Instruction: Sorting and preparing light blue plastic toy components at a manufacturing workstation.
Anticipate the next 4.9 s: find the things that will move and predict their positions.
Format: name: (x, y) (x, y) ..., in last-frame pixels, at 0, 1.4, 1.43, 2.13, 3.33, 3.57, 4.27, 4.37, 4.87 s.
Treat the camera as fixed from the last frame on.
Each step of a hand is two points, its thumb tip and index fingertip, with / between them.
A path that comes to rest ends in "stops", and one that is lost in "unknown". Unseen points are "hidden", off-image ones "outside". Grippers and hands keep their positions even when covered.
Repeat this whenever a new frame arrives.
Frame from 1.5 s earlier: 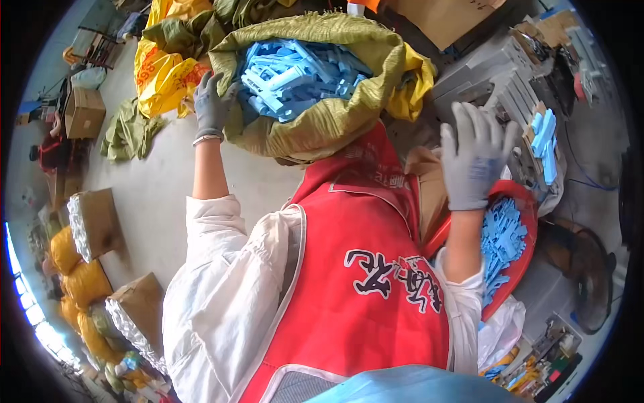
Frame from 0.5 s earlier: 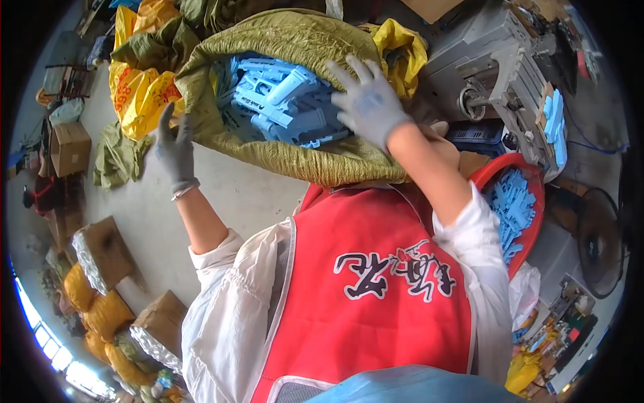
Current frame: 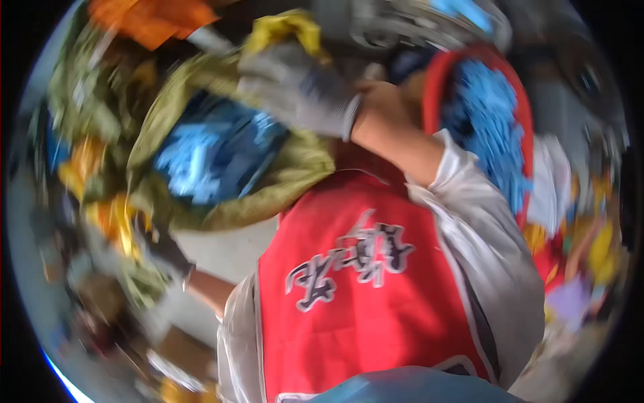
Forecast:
left hand: (151, 219)/(139, 212) (315, 79)/(321, 66) (315, 79)/(322, 67) (290, 89)/(297, 77) (321, 71)/(326, 56) (317, 82)/(314, 73) (201, 102)/(197, 90) (228, 75)/(226, 61) (318, 15)/(326, 3)
right hand: (267, 102)/(249, 86) (471, 198)/(475, 195) (472, 192)/(474, 189) (470, 141)/(472, 136) (462, 144)/(470, 132) (483, 163)/(485, 156) (492, 146)/(485, 133) stops

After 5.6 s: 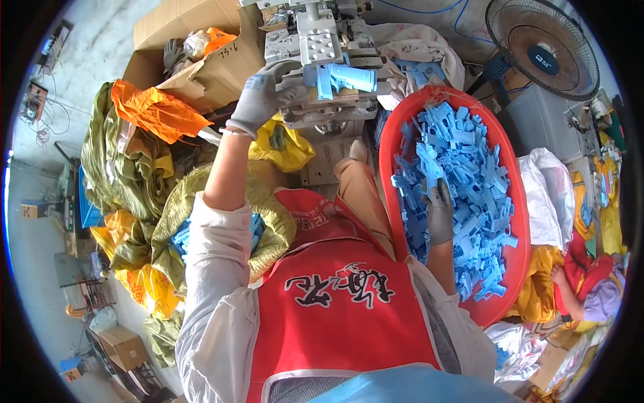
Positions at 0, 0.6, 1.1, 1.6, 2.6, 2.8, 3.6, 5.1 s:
light blue toy gun shell: (340, 79) (256, 111) (197, 193) hidden hidden hidden hidden hidden
light blue toy gun shell: (431, 166) (351, 67) (349, 80) (345, 79) (336, 77) (336, 77) (335, 68) hidden
light blue toy gun shell: hidden hidden hidden hidden hidden hidden (459, 149) (336, 78)
left hand: (299, 87)/(297, 64) (235, 137)/(228, 122) (192, 222)/(183, 213) (173, 232)/(168, 224) (217, 196)/(215, 186) (231, 181)/(230, 170) (310, 81)/(307, 63) (207, 204)/(205, 195)
right hand: (436, 187)/(434, 176) (379, 88)/(372, 64) (382, 85)/(369, 60) (434, 187)/(435, 178) (433, 211)/(444, 195) (450, 219)/(450, 201) (458, 166)/(460, 153) (412, 198)/(417, 205)

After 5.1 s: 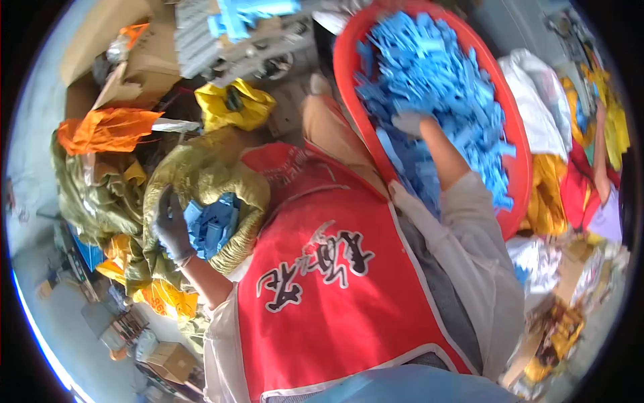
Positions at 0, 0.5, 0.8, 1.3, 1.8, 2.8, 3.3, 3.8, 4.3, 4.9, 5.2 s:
green woven sack of blue parts: (206, 212) (206, 212) (206, 212) (206, 212) (206, 212) (206, 212) (195, 211) (206, 198) (191, 192) (200, 197) (195, 206)
light blue toy gun shell: (247, 12) (247, 12) (247, 12) (245, 7) (159, 171) (200, 219) (195, 219) hidden hidden hidden hidden
light blue toy gun shell: hidden (414, 83) (407, 80) (397, 25) (252, 9) outside stops
left hand: (172, 195)/(168, 186) (186, 106)/(184, 93) (208, 48)/(197, 31) (228, 30)/(215, 11) (163, 201)/(150, 191) (193, 236)/(184, 218) (198, 237)/(186, 222) (166, 216)/(147, 211) (95, 203)/(99, 199) (155, 231)/(134, 236) (135, 253)/(137, 244)
right hand: (393, 122)/(401, 128) (431, 102)/(426, 91) (423, 102)/(414, 90) (418, 53)/(410, 41) (300, 11)/outside (301, 131)/(289, 123) (192, 120)/(195, 117) (209, 118)/(213, 118) (193, 96)/(202, 91) (165, 166)/(160, 172) (141, 139)/(131, 146)

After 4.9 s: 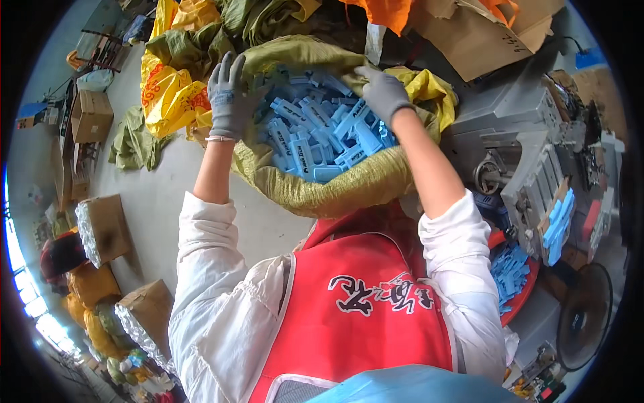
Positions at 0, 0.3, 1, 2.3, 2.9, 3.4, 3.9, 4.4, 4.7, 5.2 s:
green woven sack of blue parts: (327, 126) (323, 125) (307, 131) (282, 134) (271, 139) (324, 147) stops
light blue toy gun shell: (558, 224) (558, 224) (558, 224) (558, 224) (558, 224) (558, 224) (558, 224) (558, 224) (558, 224) (559, 195)
light blue toy gun shell: hidden hidden hidden hidden hidden hidden hidden hidden (475, 304) (547, 241)
left hand: (263, 83)/(245, 55) (216, 63)/(229, 60) (222, 113)/(223, 98) (206, 181)/(212, 163) (193, 194)/(197, 176) (284, 197)/(287, 174) (306, 179)/(313, 164) (379, 203)/(390, 192) (518, 195)/(531, 185) (537, 172)/(548, 157)
right hand: (368, 83)/(354, 74) (420, 61)/(401, 40) (347, 73)/(334, 69) (374, 128)/(352, 119) (379, 128)/(361, 117) (407, 221)/(409, 209) (462, 293)/(474, 288) (470, 302)/(472, 296) (469, 321)/(476, 314) (533, 283)/(545, 280)

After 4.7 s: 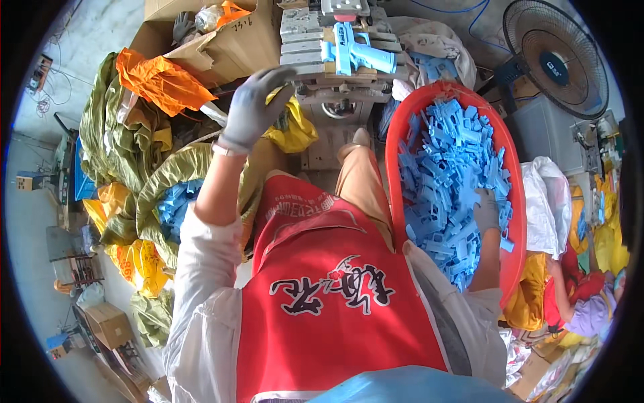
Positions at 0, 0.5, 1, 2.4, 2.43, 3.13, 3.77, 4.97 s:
light blue toy gun shell: (357, 51) (315, 43) (185, 168) hidden hidden hidden hidden hidden
light blue toy gun shell: (471, 186) (427, 70) (371, 42) (350, 57) (350, 57) (350, 57) (229, 127) hidden
light blue toy gun shell: hidden hidden hidden hidden hidden (457, 168) (360, 52) (353, 54)
left hand: (292, 91)/(293, 73) (285, 63)/(280, 47) (181, 198)/(173, 189) (227, 202)/(225, 192) (227, 200)/(226, 190) (323, 61)/(322, 37) (212, 153)/(206, 139) (222, 178)/(223, 169)
right hand: (478, 204)/(477, 192) (445, 105)/(448, 88) (395, 60)/(390, 41) (416, 174)/(415, 157) (415, 176)/(414, 160) (468, 182)/(474, 172) (384, 67)/(377, 49) (399, 189)/(403, 173)

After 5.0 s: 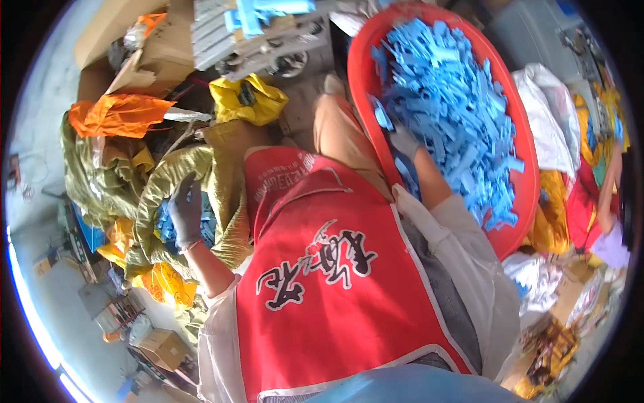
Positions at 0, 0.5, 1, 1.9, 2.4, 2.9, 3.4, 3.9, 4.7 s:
light blue toy gun shell: (264, 10) (264, 10) (266, 7) (160, 201) hidden hidden hidden hidden hidden
light blue toy gun shell: (382, 114) (425, 99) (416, 58) (249, 29) (253, 17) (253, 17) (253, 17) (253, 17) (166, 179)
light blue toy gun shell: hidden hidden hidden hidden hidden (413, 123) (409, 101) (407, 87) (276, 8)
left hand: (195, 183)/(193, 174) (191, 91)/(187, 78) (235, 27)/(230, 8) (165, 227)/(161, 221) (152, 250)/(148, 248) (163, 207)/(161, 199) (189, 86)/(184, 74) (240, 32)/(229, 8) (169, 205)/(157, 196)
right hand: (384, 129)/(384, 111) (429, 119)/(427, 108) (426, 93)/(426, 73) (294, 11)/outside (393, 115)/(385, 94) (425, 133)/(423, 121) (429, 118)/(429, 102) (429, 111)/(426, 95) (313, 5)/outside

